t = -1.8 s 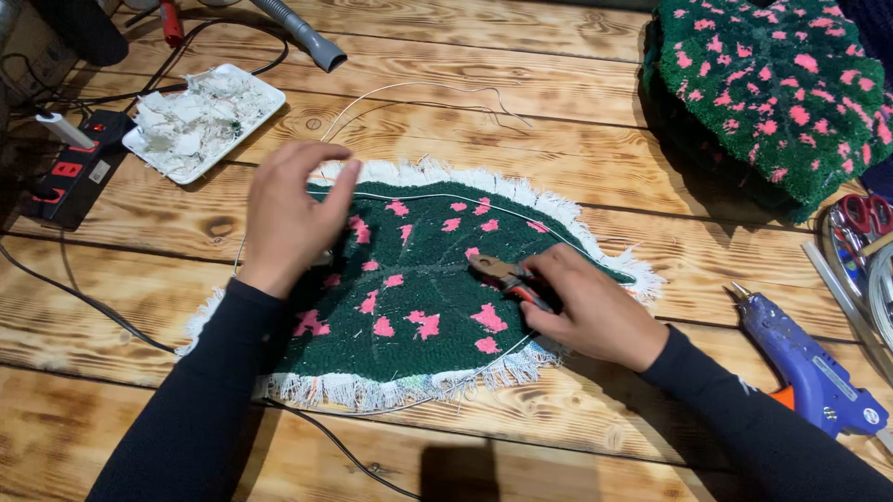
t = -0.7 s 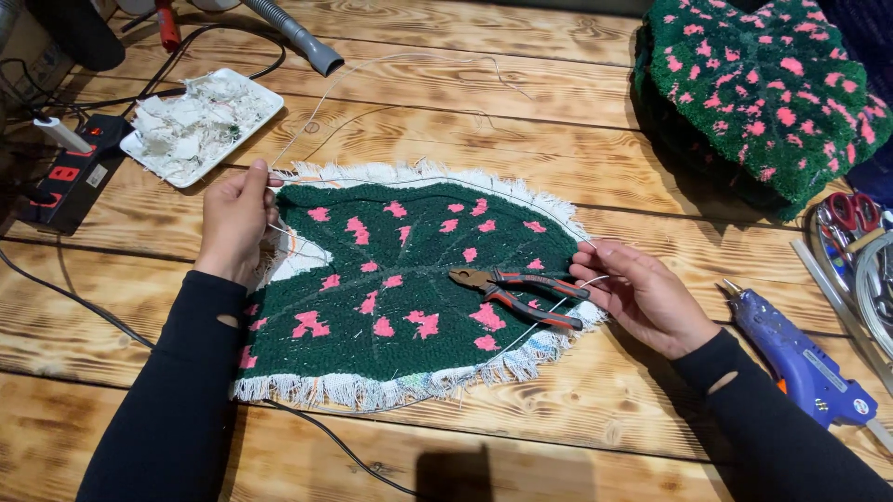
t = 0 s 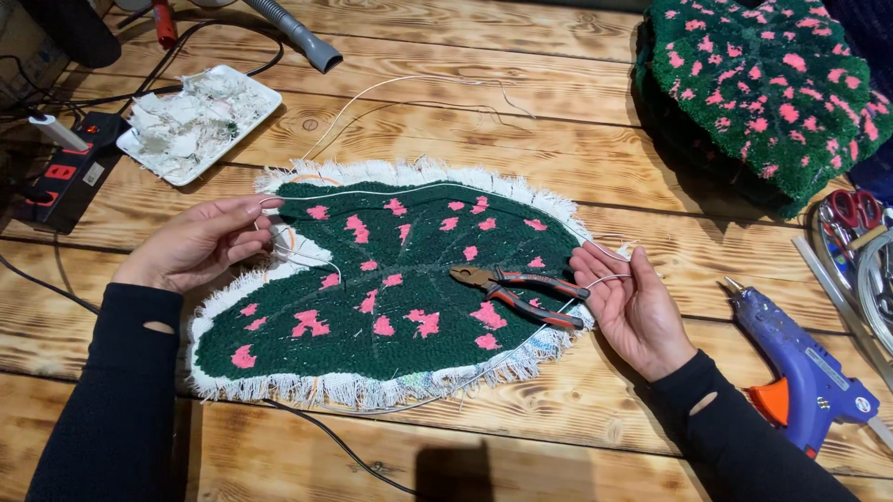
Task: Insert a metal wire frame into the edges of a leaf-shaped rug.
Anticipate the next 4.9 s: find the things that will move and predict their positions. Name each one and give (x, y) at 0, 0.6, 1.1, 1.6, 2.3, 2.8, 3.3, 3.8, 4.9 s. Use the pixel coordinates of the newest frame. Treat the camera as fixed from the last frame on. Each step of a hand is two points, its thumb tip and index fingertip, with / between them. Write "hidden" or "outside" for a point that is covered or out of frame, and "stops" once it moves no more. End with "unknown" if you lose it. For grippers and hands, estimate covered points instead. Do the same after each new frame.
pliers with red and black handles: (512, 291) (512, 291) (512, 291) (512, 291) (512, 291) (512, 291) (512, 291) (512, 291) (601, 240)
thin bent metal wire: (463, 185) (462, 161) (463, 155) (467, 186) (470, 185) (468, 189) (474, 191) (473, 192) (463, 194)
left hand: (249, 206)/(274, 204) (252, 178)/(269, 176) (249, 169)/(270, 165) (281, 198)/(292, 187) (283, 199)/(282, 197) (281, 194)/(281, 190) (279, 192)/(275, 187) (384, 232)/(373, 218) (499, 369)/(491, 364)
right hand: (641, 245)/(586, 245) (636, 243)/(591, 244) (637, 242)/(589, 243) (626, 262)/(612, 260) (632, 273)/(624, 264) (626, 276)/(616, 270) (630, 271)/(622, 265) (620, 272)/(620, 263) (599, 274)/(606, 250)

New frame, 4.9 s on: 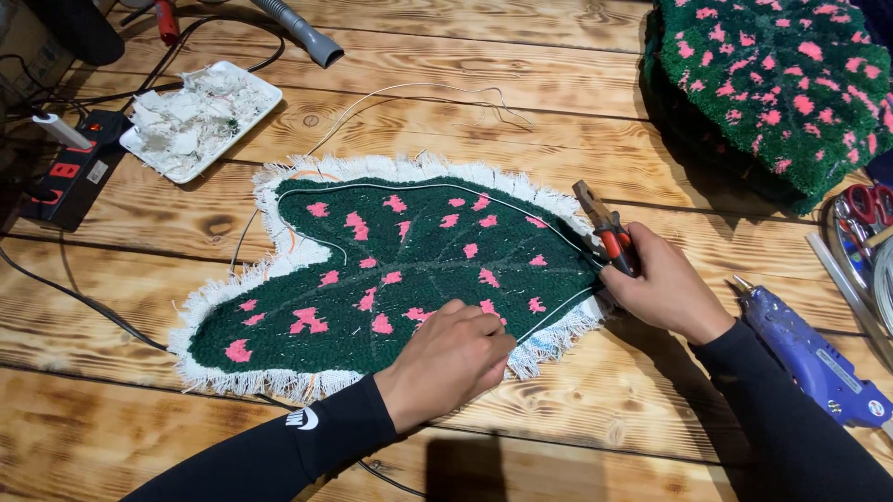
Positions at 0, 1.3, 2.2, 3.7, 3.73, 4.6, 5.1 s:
pliers with red and black handles: (608, 236) (581, 251) (575, 253) (590, 244) (590, 244) (597, 234) (598, 233)
left hand: (500, 365)/(493, 360) (312, 207)/(298, 195) (283, 189)/(287, 178) (339, 256)/(298, 175) stops
right hand: (607, 271)/(614, 246) (597, 275)/(593, 240) (592, 277)/(583, 244) (600, 270)/(590, 246) stops

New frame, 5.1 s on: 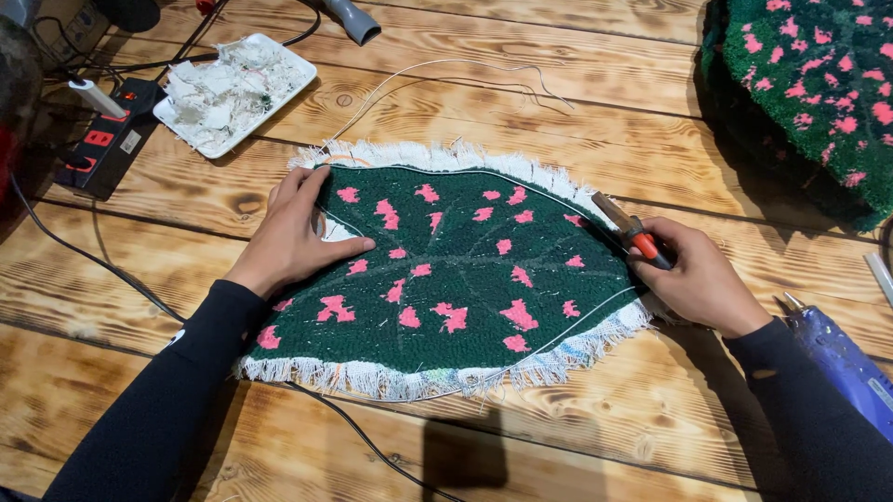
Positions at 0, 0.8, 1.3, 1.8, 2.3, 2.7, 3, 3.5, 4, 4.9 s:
pliers with red and black handles: (636, 236) (632, 233) (633, 233) (633, 235) (632, 234) (632, 235) (637, 223) (499, 154) (602, 223) (600, 205)
thin bent metal wire: (497, 173) (494, 172) (495, 172) (494, 175) (494, 174) (496, 176) (501, 184) (478, 182) (489, 182) (487, 170)
left hand: (369, 251)/(326, 166) (367, 249)/(308, 151) (366, 253)/(344, 168) (369, 256)/(372, 173) (368, 255)/(364, 173) (369, 256)/(365, 174) (373, 251)/(338, 162) (375, 242)/(339, 166) (373, 239)/(338, 165) (374, 242)/(347, 168)
right hand: (637, 266)/(631, 246) (634, 266)/(628, 250) (631, 265)/(627, 248) (629, 266)/(629, 243) (629, 263)/(628, 242) (629, 264)/(627, 244) (624, 246)/(639, 219) (504, 179)/(519, 158) (589, 251)/(595, 235) (604, 230)/(606, 217)

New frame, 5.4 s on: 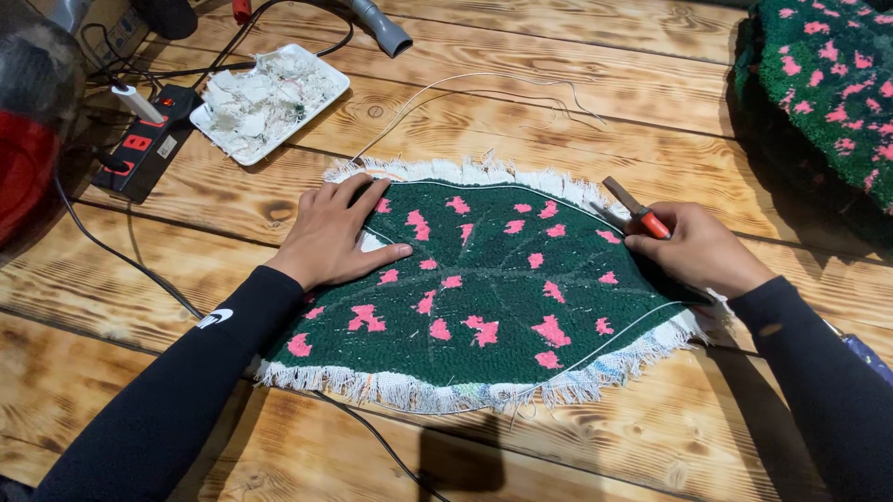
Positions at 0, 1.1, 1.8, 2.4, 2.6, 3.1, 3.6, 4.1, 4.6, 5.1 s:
left hand: (405, 255)/(382, 181) (403, 256)/(379, 179) (390, 248)/(331, 132) (372, 232)/(330, 126) (369, 227)/(330, 119) (357, 216)/(365, 145) (358, 219)/(385, 183) (400, 247)/(406, 183) (433, 244)/(397, 198) (438, 244)/(409, 187)
right hand: (628, 243)/(630, 235) (625, 247)/(658, 225) (627, 247)/(655, 243) stops

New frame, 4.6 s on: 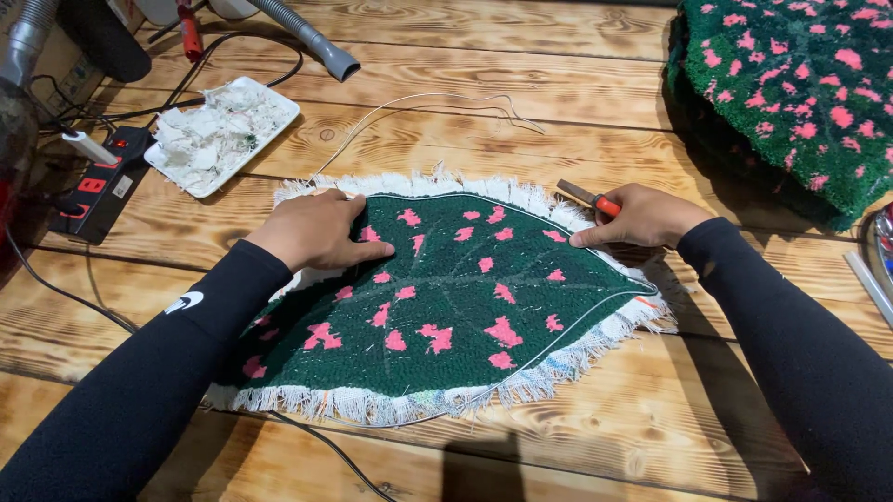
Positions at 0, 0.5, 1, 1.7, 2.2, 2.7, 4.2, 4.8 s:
pliers with red and black handles: (599, 202) (600, 203) (602, 201) (612, 202) (695, 283) (698, 298) (666, 307) (688, 307)
left hand: (389, 255)/(354, 213) (394, 254)/(364, 202) (579, 304)/(535, 213) (594, 311)/(558, 220) (589, 296)/(561, 224) (580, 286)/(566, 222) (580, 285)/(597, 236) (576, 293)/(603, 252)
right hand: (574, 244)/(611, 234) (574, 244)/(612, 234) (573, 242)/(608, 231) (587, 227)/(617, 234) (693, 301)/(717, 285) (700, 305)/(692, 271) (653, 321)/(705, 334) (697, 331)/(722, 306)

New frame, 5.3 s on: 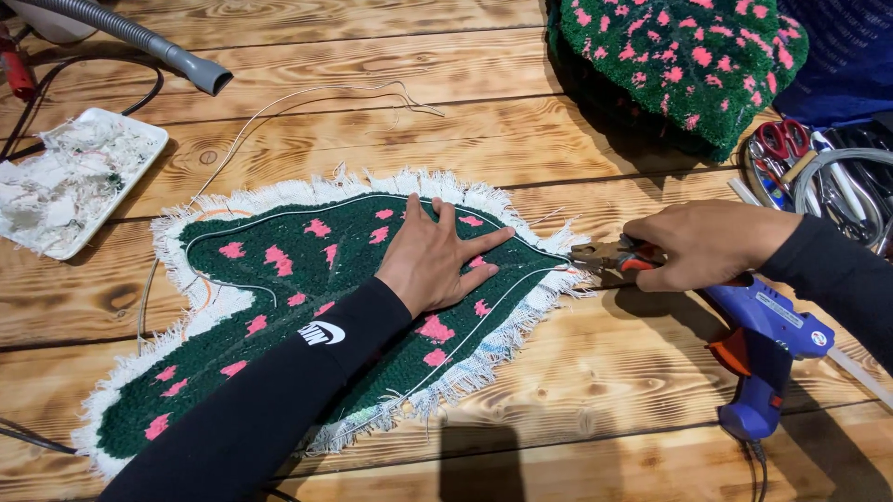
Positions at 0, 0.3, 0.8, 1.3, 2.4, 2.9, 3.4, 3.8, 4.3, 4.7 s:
pliers with red and black handles: (624, 261) (607, 265) (602, 259) (605, 257) (622, 247) (621, 249) (625, 251) (634, 253) (653, 248) (652, 259)
left hand: (493, 270)/(511, 224) (492, 272)/(510, 225) (491, 271)/(509, 224) (492, 272)/(510, 225) (493, 271)/(511, 224) (491, 271)/(510, 226) (491, 271)/(511, 224) (491, 269)/(511, 222) (498, 262)/(482, 197) (563, 277)/(552, 248)
right hand: (637, 284)/(641, 249) (618, 290)/(633, 262) (617, 276)/(627, 253) (621, 275)/(628, 245) (645, 265)/(635, 223) (644, 262)/(632, 219) (634, 277)/(646, 247) (641, 280)/(653, 256) (657, 269)/(655, 249) (632, 274)/(639, 288)

